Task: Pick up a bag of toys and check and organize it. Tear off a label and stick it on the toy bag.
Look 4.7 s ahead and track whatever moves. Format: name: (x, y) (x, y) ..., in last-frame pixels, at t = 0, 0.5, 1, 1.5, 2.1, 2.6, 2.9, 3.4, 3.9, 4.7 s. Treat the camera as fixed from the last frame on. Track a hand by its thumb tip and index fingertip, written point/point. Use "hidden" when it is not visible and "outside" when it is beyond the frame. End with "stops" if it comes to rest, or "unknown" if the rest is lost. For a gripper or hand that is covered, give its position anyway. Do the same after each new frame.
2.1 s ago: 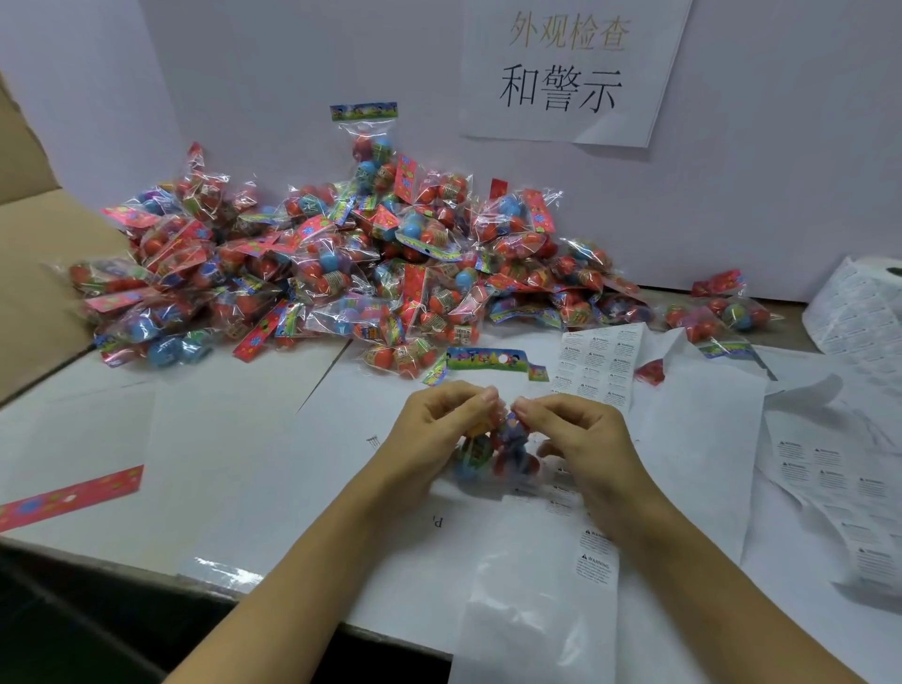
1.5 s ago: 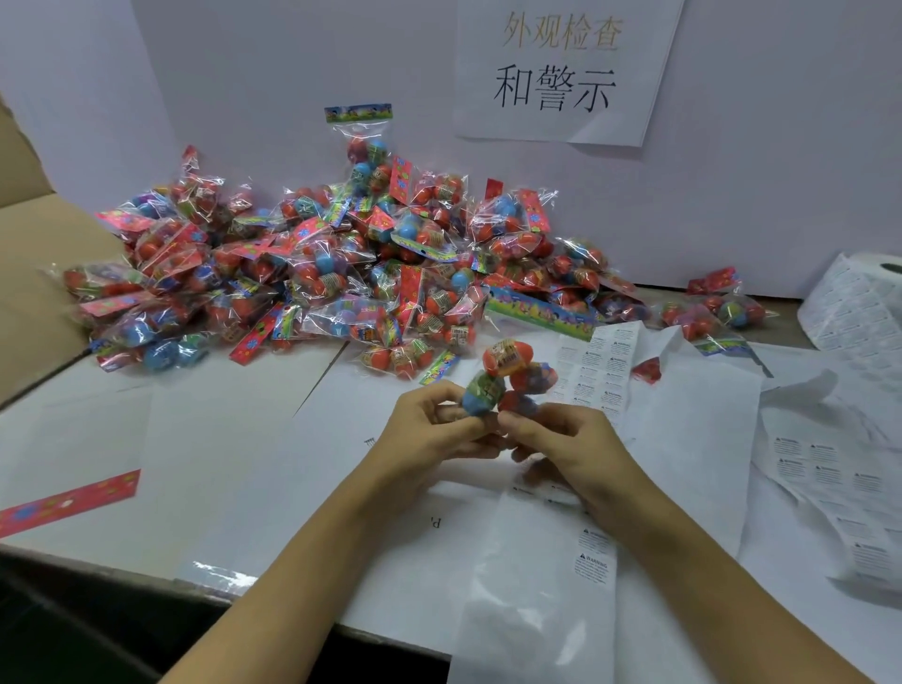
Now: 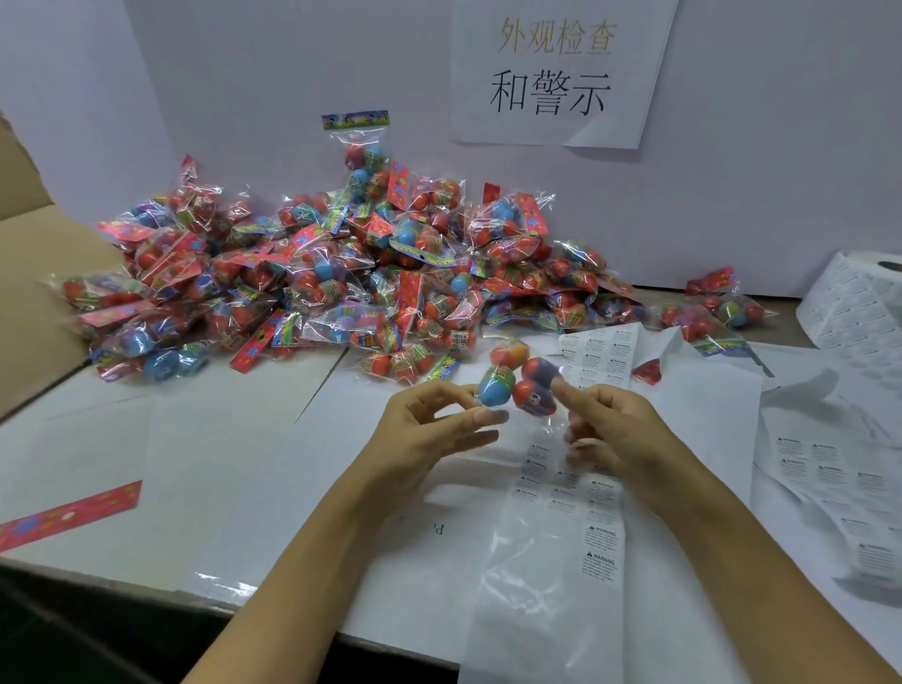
clear bag of red, blue and orange toy eggs: (519, 377) (520, 435) (513, 456) (520, 441) (475, 408) (452, 383) stops
long white strip of warning labels: (558, 519) (558, 519) (558, 519) (558, 519) (558, 519) (558, 519) (544, 521) (540, 465) (512, 476) (517, 494)
small white warning label: (602, 539) (602, 539) (602, 539) (602, 539) (602, 539) (602, 539) (602, 539) (602, 539) (602, 539) (527, 422)
left hand: (491, 416)/(487, 410) (513, 405)/(512, 414) (502, 422)/(476, 388) (515, 425)/(496, 407) (477, 390)/(440, 371) (543, 506)/(500, 466) (534, 497)/(508, 469) (501, 407)/(455, 402) (505, 440)/(514, 409) (500, 439)/(487, 395)
right hand: (551, 386)/(571, 414) (518, 407)/(525, 420) (512, 416)/(510, 427) (529, 406)/(553, 351) (554, 373)/(573, 349) (566, 370)/(574, 361) (565, 374)/(562, 374) (538, 393)/(533, 396) (521, 405)/(521, 393) (513, 440)/(524, 437)

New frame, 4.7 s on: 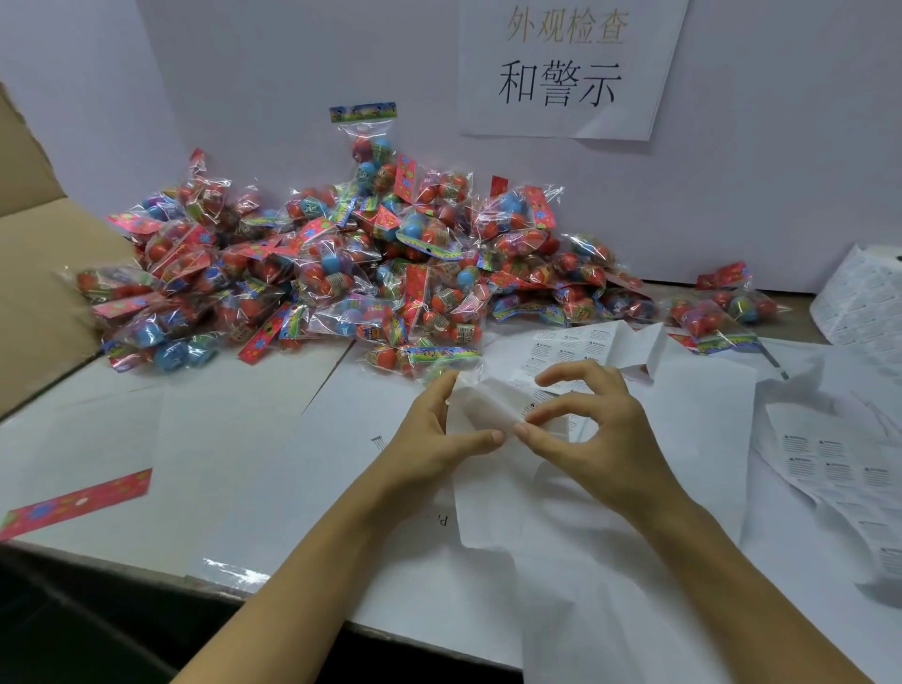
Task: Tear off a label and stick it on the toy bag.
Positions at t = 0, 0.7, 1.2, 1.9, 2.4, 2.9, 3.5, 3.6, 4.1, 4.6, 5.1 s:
clear bag of red, blue and orange toy eggs: (443, 372) (443, 372) (443, 372) (443, 372) (443, 372) (467, 382) (523, 388) (534, 400) (504, 432) (520, 405) (475, 376)
long white strip of warning labels: (521, 487) (524, 492) (564, 490) (551, 516) stops
small white warning label: (531, 415) (538, 419) (635, 361) (522, 419) (507, 406) (519, 410) (633, 325) (635, 323) (576, 340) (609, 323) (600, 345)
left hand: (505, 432)/(492, 388) (512, 439)/(487, 401) (529, 449)/(538, 454) (507, 405)/(526, 417) (505, 401)/(520, 401) (519, 420)/(519, 381) (515, 430)/(511, 374) (528, 438)/(496, 350) (502, 407)/(500, 411) (535, 442)/(525, 401) (501, 406)/(505, 368)
right hand: (517, 433)/(528, 430) (525, 438)/(528, 445) (631, 356)/(626, 356) (509, 419)/(518, 394) (512, 419)/(514, 409) (523, 413)/(532, 421) (539, 391)/(614, 325) (536, 399)/(616, 325) (513, 414)/(569, 336) (544, 386)/(597, 331) (590, 356)/(593, 345)

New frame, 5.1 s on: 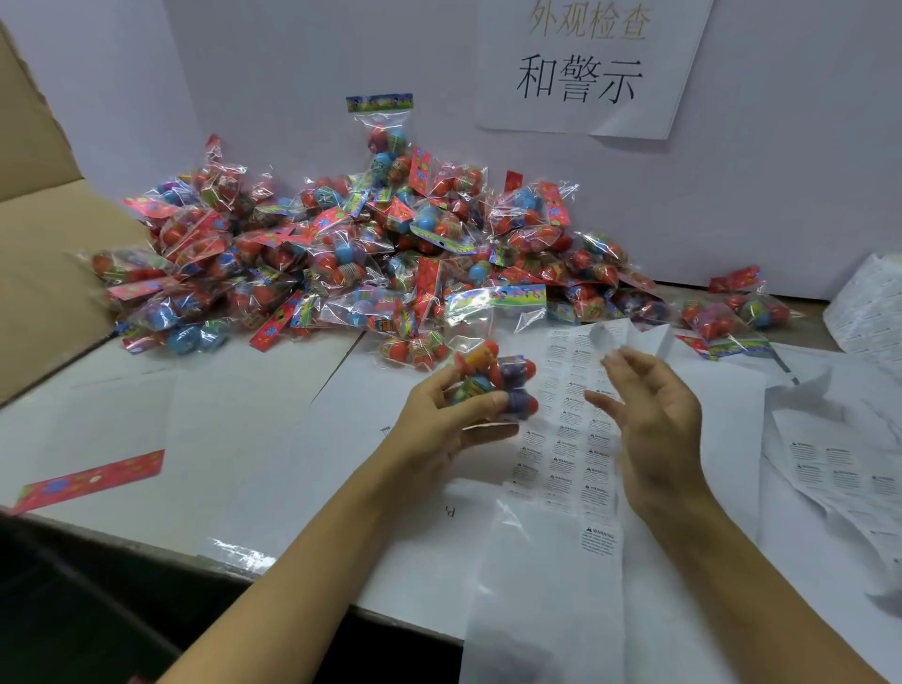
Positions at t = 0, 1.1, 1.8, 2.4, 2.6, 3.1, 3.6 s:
small white warning label: (616, 343) (524, 410) (522, 404) (520, 408) (514, 399) (521, 414) (514, 414)
left hand: (512, 400)/(517, 363) (518, 413)/(510, 357) (508, 396)/(510, 364) (506, 396)/(507, 358) (499, 388)/(507, 358) (521, 420)/(513, 362) (497, 399)/(518, 362)
right hand: (603, 354)/(607, 344) (531, 405)/(544, 423) (543, 387)/(551, 412) (532, 394)/(531, 411) (528, 402)/(524, 402) (531, 397)/(531, 414) (524, 408)/(523, 414)

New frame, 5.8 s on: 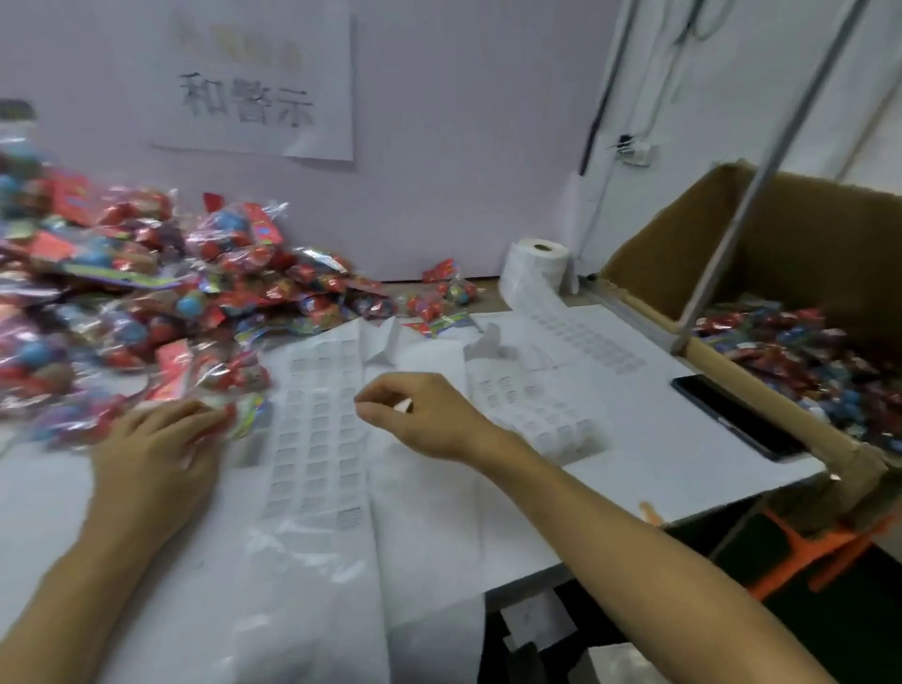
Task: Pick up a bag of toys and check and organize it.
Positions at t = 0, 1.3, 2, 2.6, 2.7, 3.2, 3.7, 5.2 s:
clear bag of red toy eggs: (214, 427) (241, 449) (275, 447) (273, 446) (274, 445) (238, 411) (256, 395) (248, 429)
left hand: (204, 432)/(213, 412) (254, 433)/(246, 427) (258, 427)/(271, 430) (246, 407)/(272, 426) (248, 405)/(269, 424) (223, 401)/(245, 404) (263, 428)/(259, 405) (243, 409)/(250, 423)
right hand: (371, 408)/(365, 405) (262, 414)/(251, 426) (288, 414)/(278, 423) (272, 407)/(270, 424) (273, 407)/(273, 423) (262, 409)/(257, 430) (276, 406)/(281, 423) (259, 408)/(253, 414)

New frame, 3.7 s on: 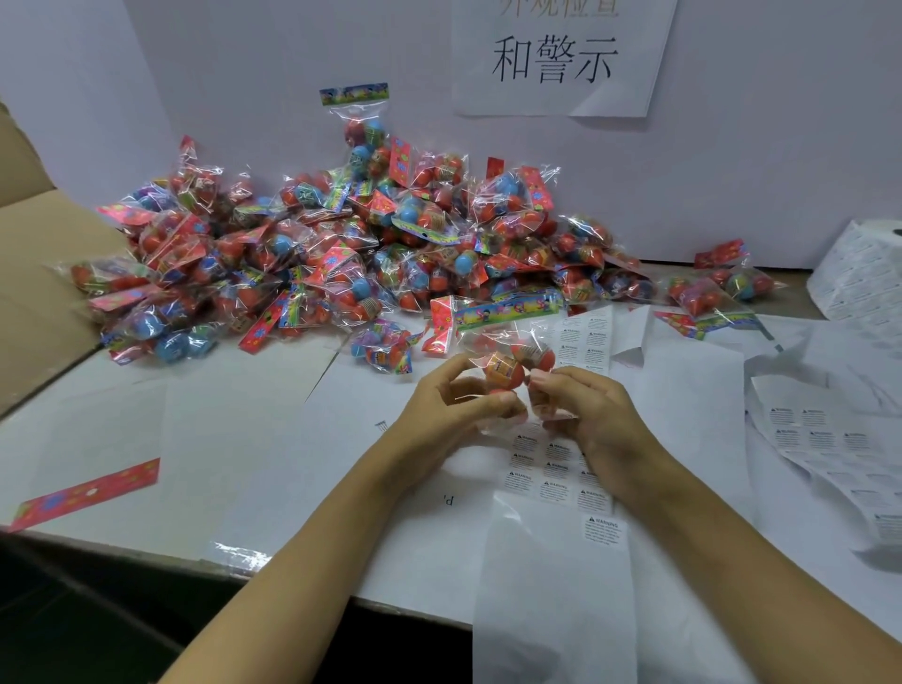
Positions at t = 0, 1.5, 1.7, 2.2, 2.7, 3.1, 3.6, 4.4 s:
clear bag of red toy eggs: (516, 362) (503, 394) (502, 407) (527, 371) (515, 344) (507, 334) (520, 348) (526, 342)
left hand: (515, 395)/(510, 371) (500, 373)/(502, 387) (501, 391)/(502, 394) (520, 419)/(514, 402) (510, 393)/(510, 385) (483, 388)/(502, 379) (495, 399)/(504, 390) (490, 385)/(503, 382)
right hand: (530, 377)/(528, 395) (518, 376)/(506, 379) (520, 381)/(504, 392) (548, 343)/(524, 375) (511, 390)/(517, 410) (549, 382)/(527, 395) (535, 375)/(522, 387) (537, 395)/(526, 398)

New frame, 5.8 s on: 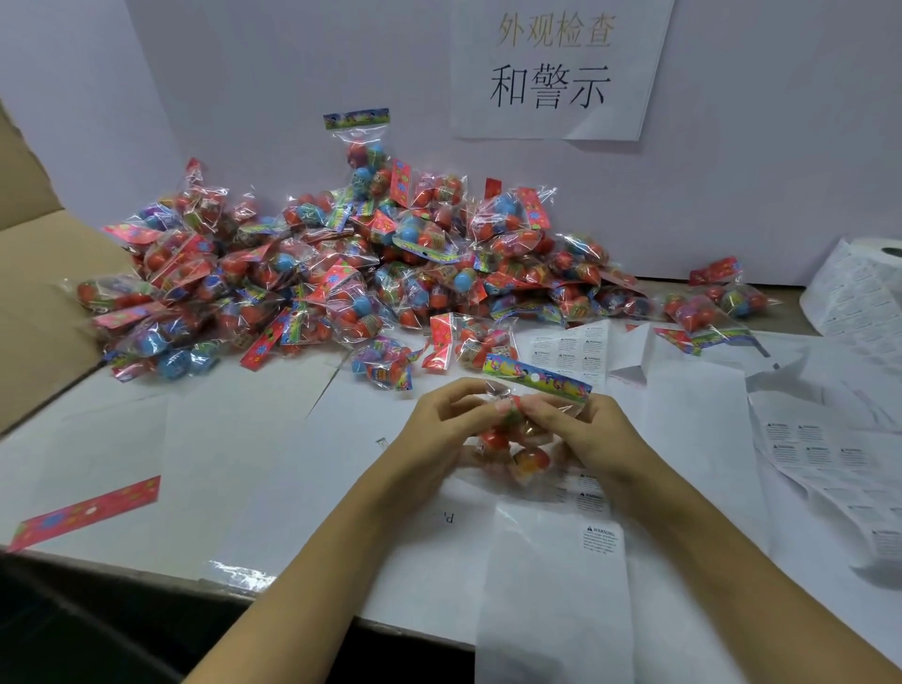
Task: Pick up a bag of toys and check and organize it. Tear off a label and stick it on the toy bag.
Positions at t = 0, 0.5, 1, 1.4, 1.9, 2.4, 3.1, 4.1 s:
long white strip of warning labels: (560, 518) (560, 518) (560, 518) (560, 518) (560, 518) (537, 490) (509, 459) (513, 475)
clear bag of red toy eggs: (519, 430) (511, 437) (515, 437) (515, 396) (442, 377) stops
small white warning label: (599, 540) (599, 540) (599, 540) (599, 540) (599, 540) (599, 540) (539, 399) (513, 424)
left hand: (509, 403)/(514, 399) (508, 404)/(500, 404) (513, 395)/(496, 373) (499, 406)/(479, 380) (514, 415)/(481, 419) (520, 446)/(497, 428) (493, 440)/(509, 403) (501, 437)/(505, 394)
right hand: (522, 397)/(508, 398) (515, 409)/(505, 416) (518, 404)/(514, 412) (544, 377)/(538, 379) (553, 376)/(549, 392) (545, 377)/(541, 381) (528, 408)/(551, 390) (515, 436)/(524, 430)

